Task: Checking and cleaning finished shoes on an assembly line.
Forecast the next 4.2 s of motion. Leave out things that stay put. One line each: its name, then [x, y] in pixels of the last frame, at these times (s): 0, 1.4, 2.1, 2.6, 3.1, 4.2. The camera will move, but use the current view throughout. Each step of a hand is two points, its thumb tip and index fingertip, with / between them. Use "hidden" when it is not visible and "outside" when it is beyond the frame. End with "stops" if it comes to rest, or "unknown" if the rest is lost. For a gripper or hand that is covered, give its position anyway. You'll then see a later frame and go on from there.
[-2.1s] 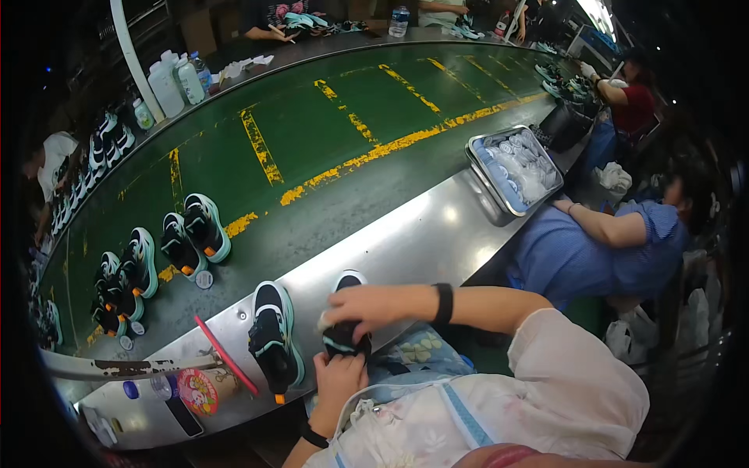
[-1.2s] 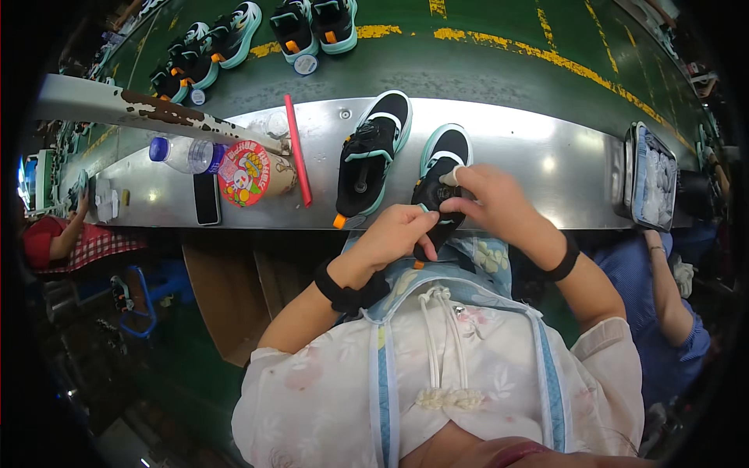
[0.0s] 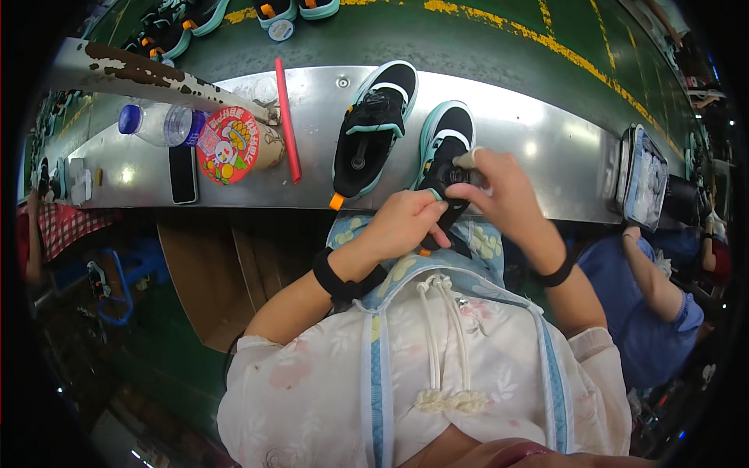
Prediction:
black and mint sneaker: [444, 166] [449, 165] [448, 161] [446, 156] [428, 190] [428, 190]
left hand: [444, 203]/[443, 218] [440, 198]/[450, 212] [443, 192]/[450, 209] [442, 191]/[448, 204] [348, 138]/[342, 119] [380, 159]/[373, 175]
right hand: [457, 191]/[461, 159] [469, 204]/[458, 171] [449, 199]/[450, 169] [463, 215]/[450, 168] [403, 123]/[365, 83] [390, 152]/[387, 122]

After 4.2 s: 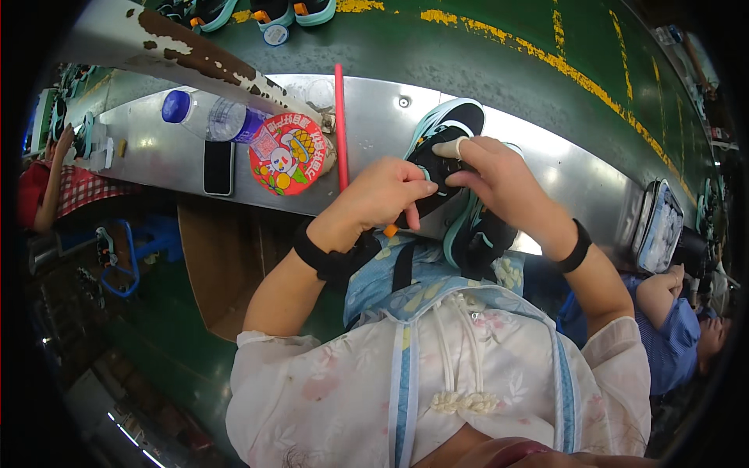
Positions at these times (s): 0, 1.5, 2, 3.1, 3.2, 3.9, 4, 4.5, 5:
black and mint sneaker: [482, 228] [482, 228] [482, 228] [482, 228] [482, 228] [482, 228] [482, 228] [495, 203] [454, 24]
black and mint sneaker: [438, 158] [426, 161] [427, 157] [420, 154] [419, 153] [419, 154] [418, 155] [425, 160] outside
left hand: [435, 190]/[425, 204] [429, 196]/[429, 212] [429, 196]/[430, 210] [441, 192]/[394, 137] [441, 191]/[395, 136] [443, 191]/[403, 134] [443, 189]/[402, 132] [471, 228]/[473, 192] [516, 35]/[512, 27]
right hand: [448, 187]/[450, 159] [444, 195]/[448, 166] [444, 175]/[452, 157] [443, 177]/[435, 149] [445, 177]/[435, 148] [436, 182]/[436, 159] [438, 178]/[434, 151] [519, 226]/[519, 196] [525, 218]/[519, 197]

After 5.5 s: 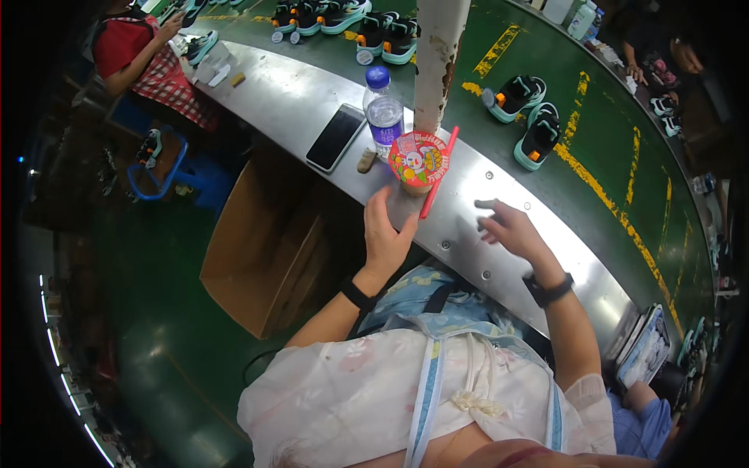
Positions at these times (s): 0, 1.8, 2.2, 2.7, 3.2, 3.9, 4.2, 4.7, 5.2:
drink cup with red printed lid: [418, 161] [454, 205] [455, 218] [454, 233] [454, 240] [456, 257] [448, 258] [430, 279] [443, 267]
red straw: [439, 172] [531, 177] [558, 199] [511, 246] [492, 207] [488, 232] [478, 241] [480, 289] [495, 240]
left hand: [415, 216]/[393, 190] [460, 242]/[433, 188] [468, 248]/[440, 190] [469, 263]/[447, 204] [474, 262]/[451, 208] [480, 275]/[467, 221] [471, 282]/[454, 218] [453, 310]/[438, 235] [464, 294]/[448, 229]
right hand: [481, 222]/[479, 207] [530, 202]/[523, 180] [551, 177]/[512, 158] [528, 215]/[474, 204] [462, 192]/[434, 208] [442, 236]/[435, 241] [439, 236]/[415, 234] [517, 226]/[455, 210] [474, 229]/[456, 200]

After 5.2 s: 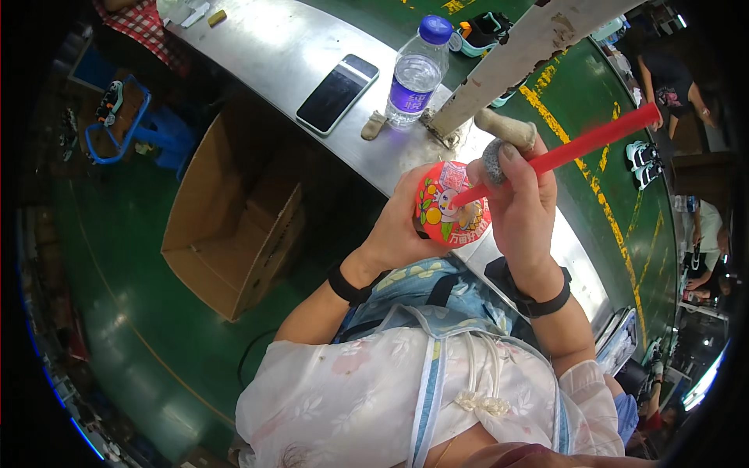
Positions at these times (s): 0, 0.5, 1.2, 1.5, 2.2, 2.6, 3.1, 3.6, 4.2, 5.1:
drink cup with red printed lid: [452, 205] [457, 199] [457, 207] [454, 230] [480, 251] [469, 235] [444, 194] [445, 196] [441, 193] [432, 199]
red straw: [559, 156] [553, 159] [593, 183] [597, 196] [566, 196] [543, 175] [527, 157] [525, 159] [533, 188] [545, 194]
left hand: [459, 247]/[443, 168] [463, 237]/[449, 166] [459, 252]/[448, 170] [452, 289]/[445, 182] [491, 229]/[484, 225] [476, 222]/[473, 192] [449, 234]/[431, 161] stops
right hand: [505, 153]/[485, 118] [537, 139]/[509, 110] [640, 155]/[579, 103] [688, 169]/[664, 113] [610, 162]/[606, 165] [592, 129]/[568, 105] [566, 131]/[540, 83] [532, 141]/[522, 105] [457, 187]/[456, 174] [454, 196]/[455, 174]

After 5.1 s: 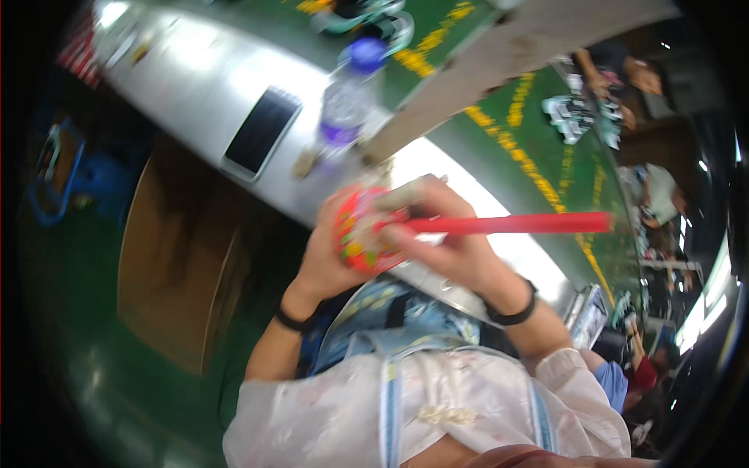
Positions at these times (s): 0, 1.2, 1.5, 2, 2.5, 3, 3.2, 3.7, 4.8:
drink cup with red printed lid: [369, 230] [394, 229] [395, 231] [395, 233] [400, 241] [403, 248] [407, 248] [420, 250] [422, 291]
red straw: [497, 223] [494, 225] [491, 220] [465, 220] [456, 233] [445, 245] [446, 250] [469, 267] [462, 333]
left hand: [391, 266]/[362, 191] [395, 266]/[381, 192] [397, 268]/[377, 193] [403, 271]/[387, 197] [414, 273]/[393, 203] [422, 282]/[401, 206] [425, 285]/[404, 205] [431, 289]/[412, 204] [432, 322]/[421, 244]
right hand: [392, 236]/[391, 210] [506, 185]/[442, 176] [517, 168]/[445, 155] [423, 202]/[386, 181] [418, 230]/[395, 195] [419, 256]/[399, 212] [418, 259]/[399, 225] [427, 286]/[417, 234] [487, 215]/[477, 195]

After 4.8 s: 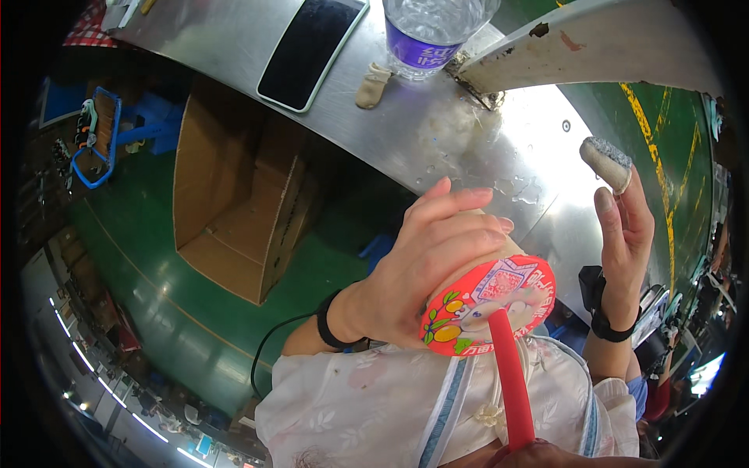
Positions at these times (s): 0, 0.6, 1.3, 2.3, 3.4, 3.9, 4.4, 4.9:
drink cup with red printed lid: [486, 298] [487, 291] [490, 287] [495, 276] [494, 280] [497, 276] [461, 175] [447, 126]
red straw: [513, 377] [516, 370] [518, 369] [518, 360] [519, 368] [525, 364] [481, 234] [432, 138]
left hand: [487, 332]/[501, 237] [489, 323]/[505, 226] [492, 317]/[505, 223] [493, 316]/[513, 214] [494, 323]/[513, 214] [493, 319]/[511, 211] [478, 247]/[428, 114] [474, 192]/[426, 85]
right hand: [600, 195]/[591, 158] [598, 188]/[589, 153] [566, 308]/[567, 252] [496, 407]/[529, 354] [617, 290]/[639, 234] [622, 277]/[640, 229] [630, 261]/[645, 226] [622, 268]/[647, 225]

